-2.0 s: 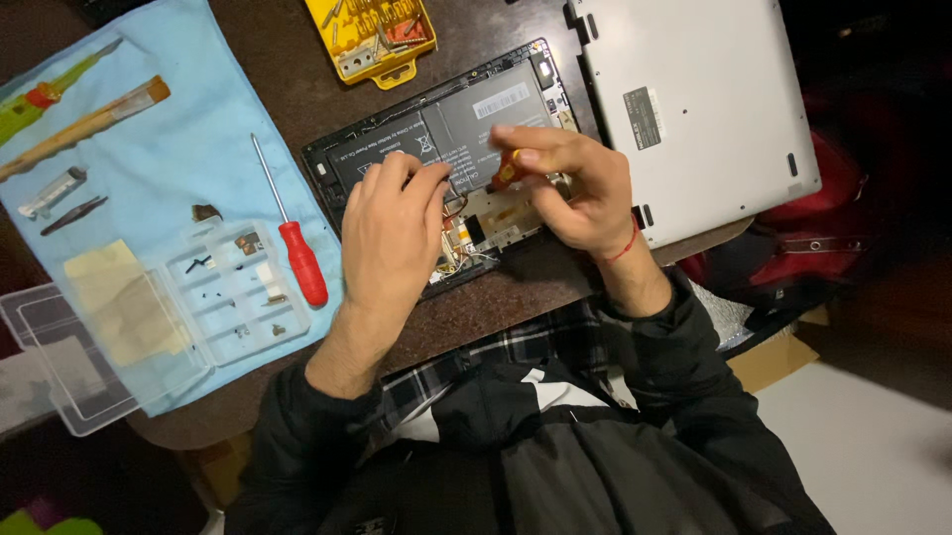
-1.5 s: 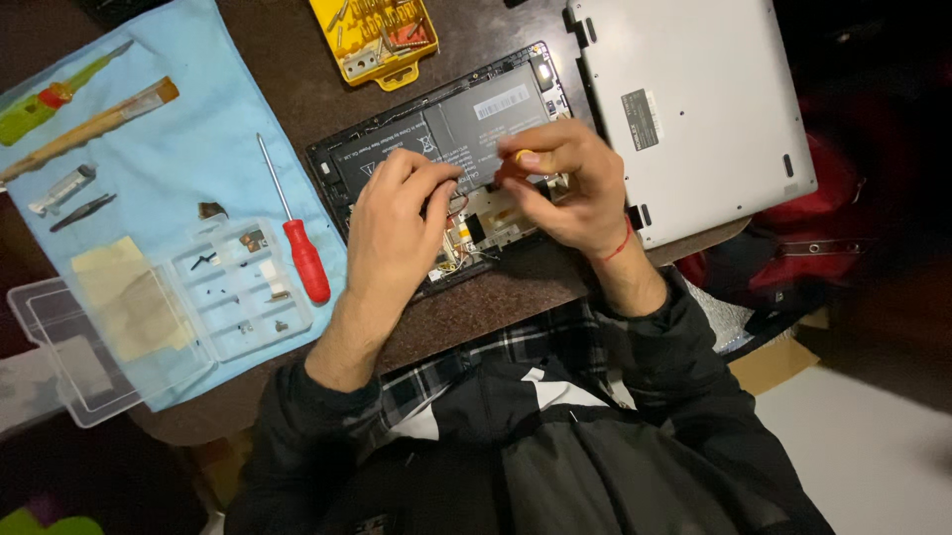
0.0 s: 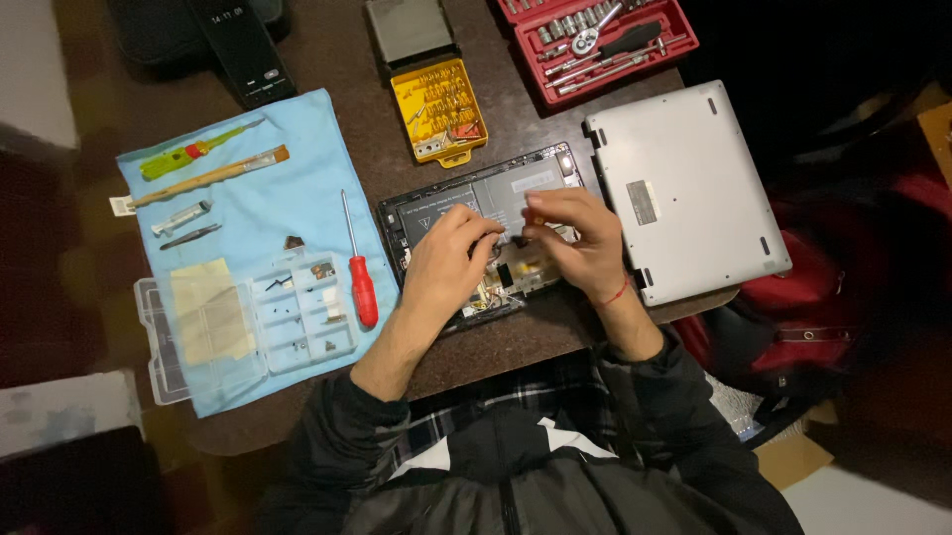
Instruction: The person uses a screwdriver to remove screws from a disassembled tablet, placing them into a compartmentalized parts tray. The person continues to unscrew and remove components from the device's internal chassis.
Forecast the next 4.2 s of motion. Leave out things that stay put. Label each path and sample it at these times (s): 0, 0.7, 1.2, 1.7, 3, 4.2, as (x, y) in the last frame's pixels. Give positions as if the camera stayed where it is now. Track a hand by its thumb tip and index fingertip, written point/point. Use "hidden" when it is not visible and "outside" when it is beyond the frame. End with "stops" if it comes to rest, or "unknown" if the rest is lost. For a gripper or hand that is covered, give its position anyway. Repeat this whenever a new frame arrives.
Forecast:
red and yellow precision screwdriver: (531, 224) (532, 226) (530, 225) (538, 220) (529, 221) (587, 193)
left hand: (491, 232)/(498, 231) (492, 237)/(498, 235) (494, 236)/(499, 235) (495, 238)/(500, 235) (496, 236)/(501, 236) (514, 254)/(511, 252)
right hand: (518, 229)/(522, 200) (539, 217)/(532, 204) (523, 235)/(539, 214) (532, 227)/(545, 209) (526, 231)/(541, 211) (585, 193)/(621, 176)

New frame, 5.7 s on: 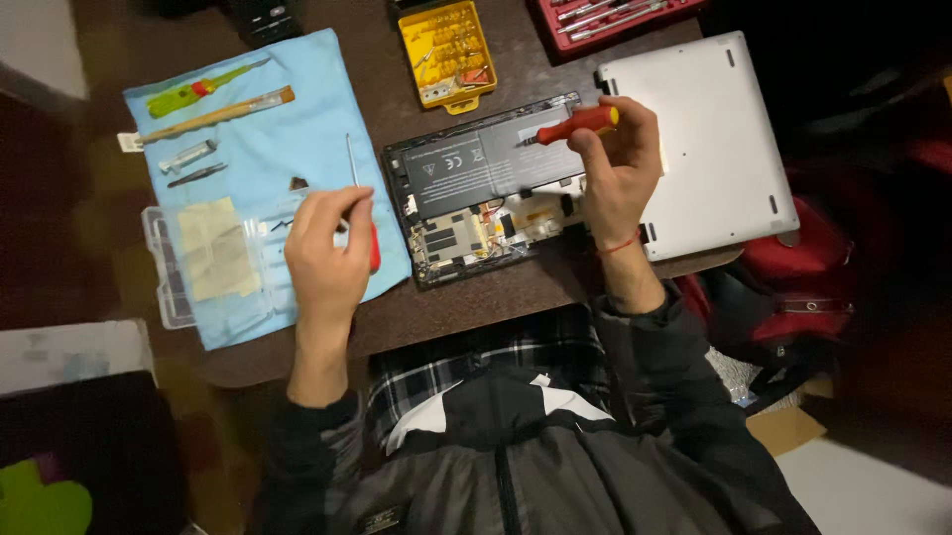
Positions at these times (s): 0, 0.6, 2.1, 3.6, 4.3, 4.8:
red and yellow precision screwdriver: (573, 126) (361, 182) (405, 171) (583, 99) (641, 119) (664, 116)
left hand: (363, 199)/(371, 193) (325, 284)/(328, 282) (275, 271)/(286, 268) (399, 127)/(407, 116) (439, 142)/(447, 136) (533, 150)/(541, 142)
right hand: (578, 132)/(606, 102) (363, 192)/(360, 152) (410, 182)/(419, 151) (586, 109)/(601, 78) (646, 126)/(663, 99) (671, 124)/(684, 98)

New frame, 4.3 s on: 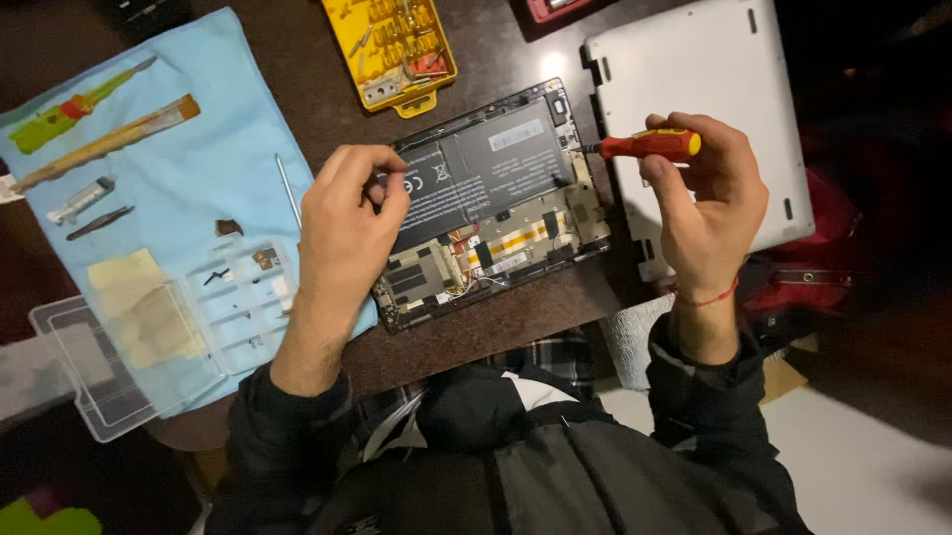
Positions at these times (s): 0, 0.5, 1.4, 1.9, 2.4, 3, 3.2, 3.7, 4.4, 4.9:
red and yellow precision screwdriver: (644, 146) (672, 131) (673, 125) (677, 120) (685, 123) (680, 123) stops
left hand: (391, 180)/(401, 174) (509, 179)/(519, 170) (554, 130)/(555, 131) (558, 136)/(562, 141) (561, 142)/(562, 140) (560, 158)/(569, 139) (555, 166)/(568, 140) (555, 140)/(563, 132) (557, 149)/(564, 144) (562, 163)/(565, 144)
right hand: (650, 154)/(674, 123) (681, 142)/(699, 109) (686, 134)/(698, 97) (681, 135)/(696, 97) (690, 137)/(709, 98) (687, 137)/(705, 98) (688, 138)/(707, 100) (684, 138)/(702, 99) (691, 136)/(710, 98) (683, 144)/(704, 101)

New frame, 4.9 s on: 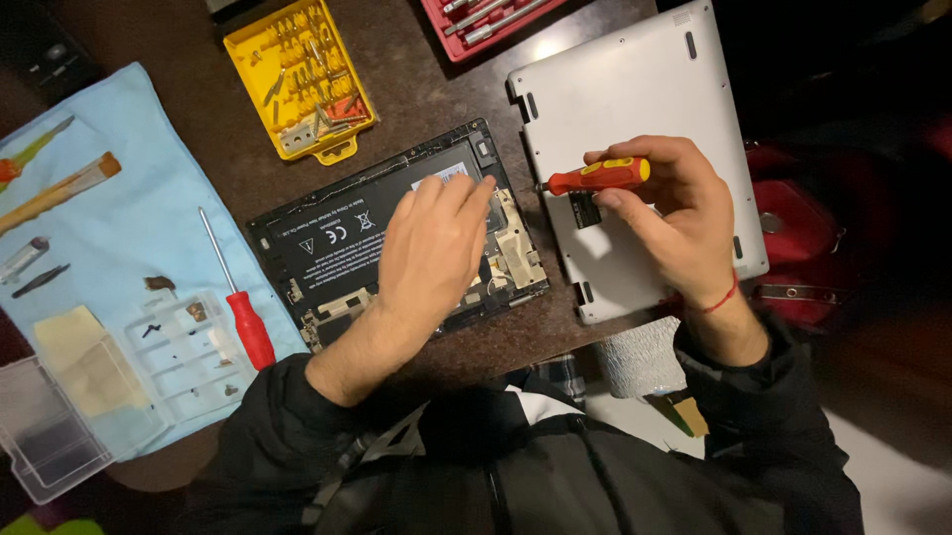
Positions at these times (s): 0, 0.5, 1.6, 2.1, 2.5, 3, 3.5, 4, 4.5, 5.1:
red and yellow precision screwdriver: (593, 177) (553, 194) (547, 199) (543, 199) (543, 198) (545, 197) (547, 195) (543, 191) stops
left hand: (486, 209)/(491, 186) (469, 197)/(484, 188) (468, 198)/(485, 184) (471, 204)/(485, 188) (473, 198)/(485, 179) (468, 204)/(477, 197) (466, 215)/(479, 194) stops
right hand: (601, 194)/(621, 148) (562, 214)/(580, 180) (554, 216)/(573, 187) (548, 216)/(565, 186) (551, 213)/(565, 184) (551, 213)/(568, 184) (554, 207)/(572, 179) (548, 208)/(567, 176) stops

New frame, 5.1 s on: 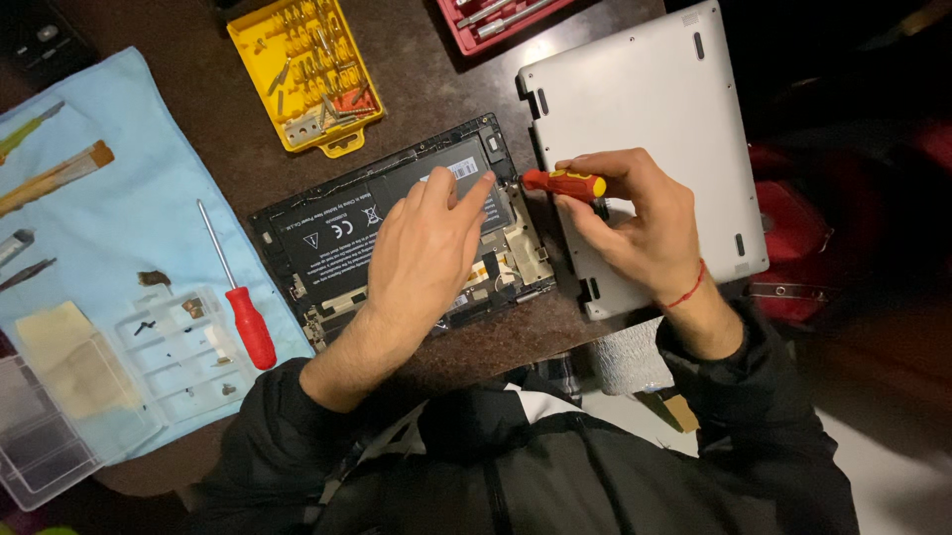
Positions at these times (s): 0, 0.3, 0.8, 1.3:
red and yellow precision screwdriver: (558, 183) (555, 178) (537, 162) (532, 156)
left hand: (479, 212)/(485, 184) (482, 213)/(486, 182) (478, 215)/(486, 181) (457, 219)/(485, 174)
right hand: (563, 198)/(583, 165) (564, 187)/(579, 155) (533, 173)/(529, 121) (540, 165)/(531, 116)

